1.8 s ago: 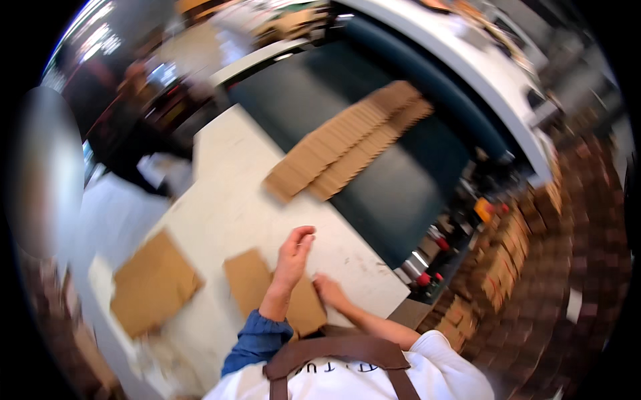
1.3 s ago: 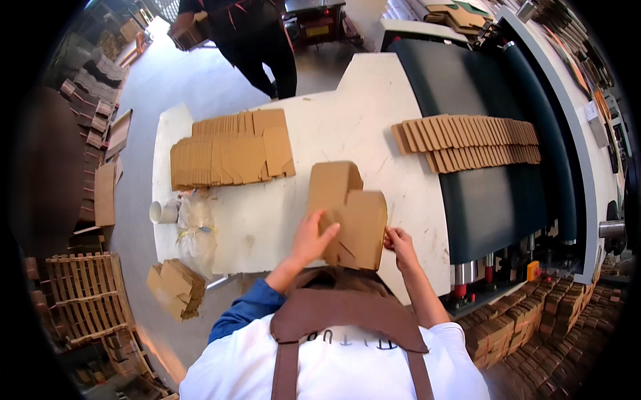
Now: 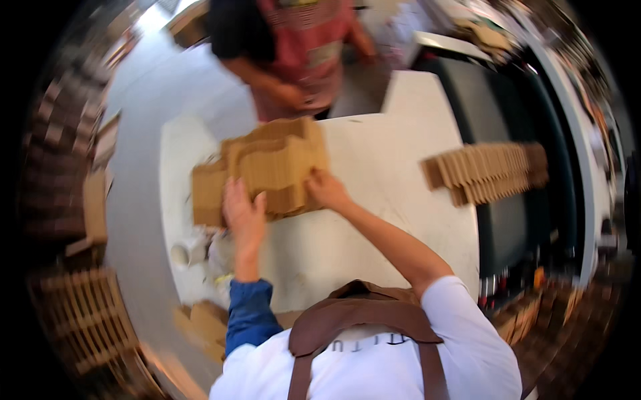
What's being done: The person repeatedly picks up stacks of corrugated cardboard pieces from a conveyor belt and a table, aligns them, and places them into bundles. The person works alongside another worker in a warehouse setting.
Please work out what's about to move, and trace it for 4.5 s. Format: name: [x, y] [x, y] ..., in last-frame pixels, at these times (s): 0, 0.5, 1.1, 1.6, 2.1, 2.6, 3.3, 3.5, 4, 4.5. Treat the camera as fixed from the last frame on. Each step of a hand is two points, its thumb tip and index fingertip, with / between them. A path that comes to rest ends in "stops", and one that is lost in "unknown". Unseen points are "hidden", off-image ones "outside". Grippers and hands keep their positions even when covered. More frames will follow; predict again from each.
stack of brown cardboard blanks: [275, 172] [327, 169] hidden hidden hidden hidden hidden hidden hidden hidden
stack of brown cardboard blanks: [485, 171] [485, 171] [481, 166] [486, 161] [479, 179] [497, 171] [405, 239] [408, 243] [405, 250] [403, 241]
left hand: [260, 195]/[241, 181] [413, 209]/[412, 204] [444, 180]/[438, 179] [498, 178]/[492, 169] [459, 204]/[454, 193] [505, 202]/[504, 167] [398, 266]/[388, 241] [403, 250]/[397, 218] [432, 204]/[435, 203] [392, 246]/[394, 227]
right hand: [305, 178]/[312, 176] [396, 239]/[394, 235] [470, 238]/[464, 235] [530, 175]/[534, 170] [505, 200]/[505, 190] [529, 184]/[518, 176] [446, 247]/[432, 243] [443, 259]/[437, 240] [442, 268]/[439, 247] [440, 254]/[432, 239]

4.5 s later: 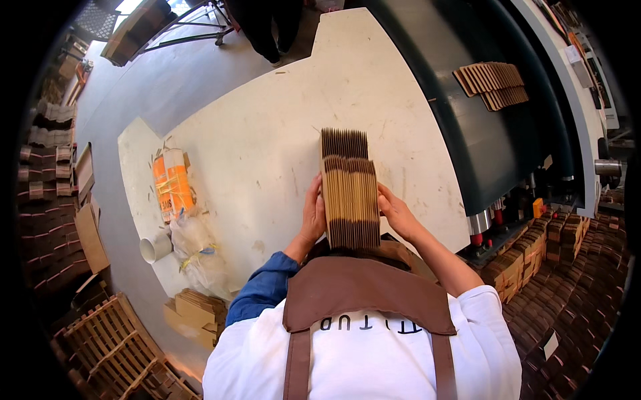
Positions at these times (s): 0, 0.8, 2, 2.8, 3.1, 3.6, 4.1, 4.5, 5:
stack of brown cardboard blanks: [350, 190] [347, 188] [322, 192] [327, 188] [340, 185] [285, 184] [178, 177] [196, 162] [196, 162]
left hand: [324, 197]/[325, 176] [369, 203]/[360, 184] [417, 117]/[427, 117] [399, 179]/[398, 169] [370, 206]/[349, 187] [264, 207]/[254, 186] [141, 209]/[135, 206] [255, 158]/[258, 145] [410, 141]/[403, 138]
right hand: [377, 197]/[375, 182] [385, 189]/[394, 173] [370, 224]/[381, 207] [384, 182]/[377, 190] [386, 182]/[381, 191] [296, 184]/[298, 175] [180, 185]/[189, 167] [252, 190]/[257, 182] [410, 180]/[414, 161]

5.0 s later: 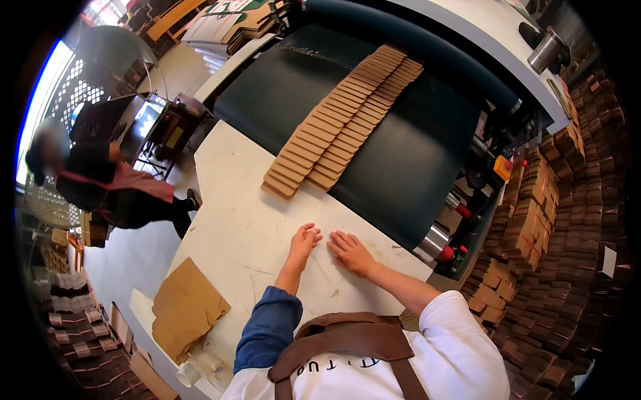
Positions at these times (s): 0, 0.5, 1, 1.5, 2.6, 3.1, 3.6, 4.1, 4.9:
stack of brown cardboard blanks: [340, 125] [344, 119] [353, 108] [344, 116] [286, 304] [274, 314] [275, 307] [271, 298] [276, 292]
left hand: [315, 229]/[313, 225] [303, 181]/[304, 179] [351, 130]/[347, 125] [333, 159]/[326, 152] [276, 333]/[261, 305] [243, 319]/[243, 288] [233, 309]/[234, 290] [255, 319]/[241, 302] [300, 271]/[291, 256]
right hand: [336, 259]/[330, 242] [338, 258]/[333, 241] [392, 92]/[398, 81] [366, 110]/[375, 98] [294, 277]/[304, 281] [294, 312]/[300, 289] [296, 308]/[297, 295] [295, 281]/[287, 289] [303, 293]/[308, 262]

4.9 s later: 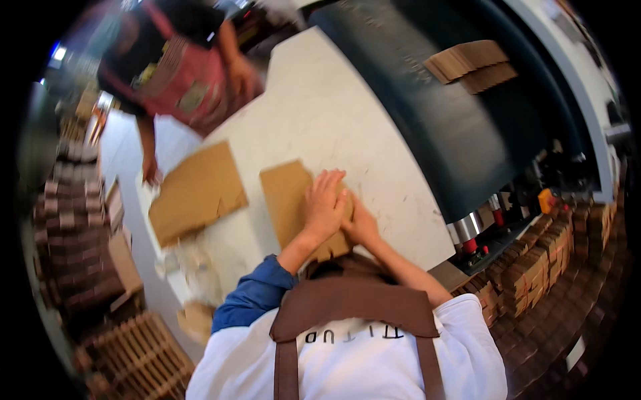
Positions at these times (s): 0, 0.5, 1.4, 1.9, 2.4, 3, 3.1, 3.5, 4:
stack of brown cardboard blanks: [303, 210] [294, 203] [306, 210] [298, 213] [282, 195] [197, 190] [193, 193] hidden hidden
left hand: [346, 193]/[343, 175] [391, 142]/[401, 143] [372, 131]/[383, 128] [282, 233]/[274, 221] [272, 211]/[268, 192] [171, 211]/[166, 206] [169, 222]/[162, 217] [258, 236]/[254, 221] [349, 277]/[349, 258]
right hand: [334, 218]/[349, 192] [337, 226]/[350, 207] [354, 205]/[359, 201] [343, 205]/[346, 211] [302, 189]/[302, 189] [205, 178]/[217, 167] [207, 182]/[213, 173] [252, 199]/[257, 195] [391, 279]/[391, 272]

